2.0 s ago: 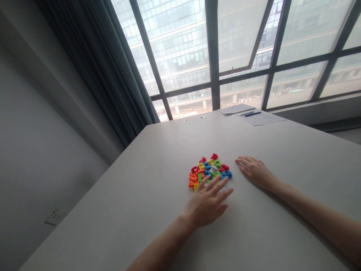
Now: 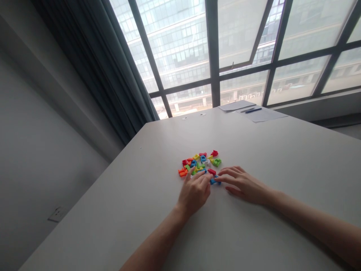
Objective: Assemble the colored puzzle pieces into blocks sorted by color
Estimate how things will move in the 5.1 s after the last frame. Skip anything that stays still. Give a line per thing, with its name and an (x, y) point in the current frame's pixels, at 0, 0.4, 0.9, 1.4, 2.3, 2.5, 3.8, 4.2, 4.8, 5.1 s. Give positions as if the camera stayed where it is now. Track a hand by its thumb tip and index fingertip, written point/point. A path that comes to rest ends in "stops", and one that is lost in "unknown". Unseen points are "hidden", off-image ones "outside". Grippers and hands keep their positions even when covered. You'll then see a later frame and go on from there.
blue puzzle piece: (215, 181) (217, 182) (219, 185) (224, 176) (235, 162) (235, 163) (234, 164) (230, 167) (229, 171) (232, 171)
blue puzzle piece: (193, 163) (193, 163) (193, 163) (193, 163) (193, 163) (191, 162) (225, 167) (225, 174) (228, 176) (229, 180)
left hand: (208, 184)/(216, 177) (205, 181)/(210, 174) (217, 190)/(215, 184) (212, 185)/(212, 180) (189, 164)/(191, 158) (191, 166)/(194, 158) (227, 173)/(224, 165) (229, 180)/(227, 171) (229, 180)/(227, 171) (231, 182)/(227, 173)
right hand: (227, 187)/(215, 182) (226, 188)/(219, 185) (225, 189)/(218, 182) (229, 180)/(224, 172) (240, 166)/(234, 160) (240, 166)/(234, 161) (235, 167)/(231, 163) (229, 177)/(228, 176) stops

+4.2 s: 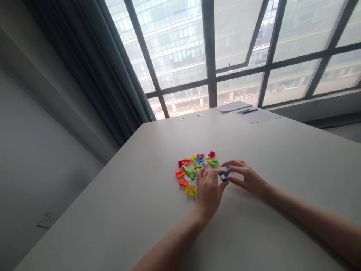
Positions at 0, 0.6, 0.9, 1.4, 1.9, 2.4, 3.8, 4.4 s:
blue puzzle piece: (223, 176) (225, 177) (227, 181) (222, 176) (224, 175) (229, 172) stops
left hand: (226, 181)/(225, 172) (227, 181)/(224, 172) (228, 183)/(225, 175) (225, 177)/(218, 176) (223, 178)/(221, 173) (224, 178)/(220, 170) (192, 168)/(194, 166) (197, 176)/(198, 174)
right hand: (227, 178)/(225, 178) (229, 177)/(225, 177) (229, 178)/(226, 179) (228, 181)/(224, 173) (229, 176)/(227, 170) (234, 173)/(231, 168) (234, 172)/(229, 166) (234, 173)/(229, 166)

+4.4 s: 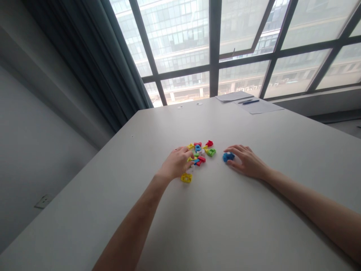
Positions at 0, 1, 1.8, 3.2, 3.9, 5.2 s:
blue puzzle piece: (195, 161) (205, 155) (221, 157) (225, 164) stops
left hand: (192, 162)/(193, 161) (201, 158)/(201, 154) (209, 168)/(212, 161) (220, 172)/(222, 166) (224, 176)/(226, 166) (210, 163)/(208, 152)
right hand: (229, 161)/(224, 154) (227, 160)/(223, 156) (226, 159)/(225, 156) (229, 166)/(227, 161) (230, 165)/(224, 156) (231, 168)/(223, 157)

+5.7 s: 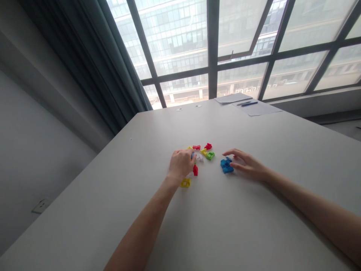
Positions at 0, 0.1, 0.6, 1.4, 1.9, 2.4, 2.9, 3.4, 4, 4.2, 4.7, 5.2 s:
blue puzzle piece: (227, 161) (227, 161) (227, 161) (227, 161) (227, 161) (227, 161) (227, 161) (228, 161) (229, 164) (229, 164) (232, 166) (233, 167)
blue puzzle piece: (228, 169) (228, 169) (228, 169) (228, 169) (228, 169) (228, 169) (228, 169) (228, 168) (229, 171) (229, 172) (231, 175) (231, 176)
blue puzzle piece: (192, 155) (190, 154) (185, 154) (184, 155) (215, 159) (222, 165) (235, 151) (230, 153) (228, 157) (228, 157) (226, 159) (225, 160)
left hand: (196, 155)/(194, 155) (192, 156)/(191, 155) (185, 159)/(185, 153) (184, 159)/(184, 157) (217, 165)/(212, 155) (223, 172)/(218, 163) (232, 187)/(233, 171) (232, 186)/(232, 170) (231, 187)/(231, 168) (231, 186)/(231, 170) (232, 188)/(234, 170) (228, 182)/(230, 168)
right hand: (230, 164)/(223, 157) (230, 165)/(223, 158) (230, 164)/(223, 158) (230, 164)/(223, 159) (230, 158)/(228, 156) (224, 165)/(225, 161) (235, 149)/(233, 147) (233, 153)/(230, 149) (232, 157)/(227, 154) stops

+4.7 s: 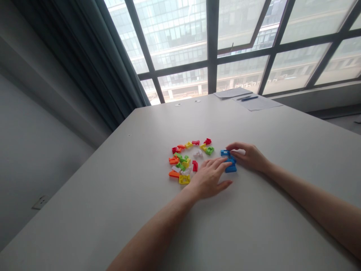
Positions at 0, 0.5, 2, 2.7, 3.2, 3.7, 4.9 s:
blue puzzle piece: (225, 154) (225, 155) (227, 151) (227, 150) (238, 145) (254, 169) (234, 179)
left hand: (232, 182)/(233, 164) (228, 176)/(229, 162) (227, 177)/(231, 163) (227, 178)/(235, 172) (225, 175)/(230, 162) (226, 174)/(230, 160) (216, 168)/(224, 155)
right hand: (230, 152)/(227, 150) (229, 153)/(227, 152) (230, 152)/(227, 150) (231, 151)/(228, 148) (240, 146)/(237, 144) (253, 176)/(247, 167) (233, 183)/(228, 166)

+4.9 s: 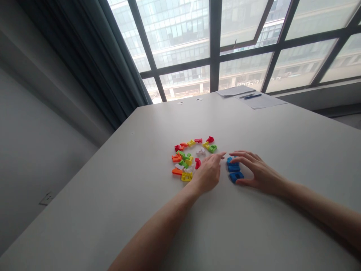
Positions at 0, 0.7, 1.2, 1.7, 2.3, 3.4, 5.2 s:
blue puzzle piece: (233, 160) (234, 161) (236, 159) (239, 153) (239, 153) (239, 154) (319, 134)
blue puzzle piece: (230, 163) (230, 162) (232, 160) (234, 155) (234, 155) (234, 156) (313, 136)
blue puzzle piece: (234, 168) (234, 168) (236, 166) (239, 161) (239, 161) (240, 161) (321, 140)
blue puzzle piece: (236, 177) (237, 174) (240, 171) (242, 166) (242, 166) (243, 166) (328, 144)
left hand: (219, 166)/(227, 153) (219, 166)/(227, 154) (218, 165)/(228, 152) (197, 170)/(207, 160) (177, 164)/(181, 158) (184, 169)/(186, 159) (184, 169)/(186, 159)
right hand: (236, 180)/(231, 164) (235, 177)/(229, 156) (238, 174)/(230, 155) (245, 166)/(236, 148) (251, 155)/(245, 150) (242, 169)/(235, 151) (319, 123)/(316, 125)

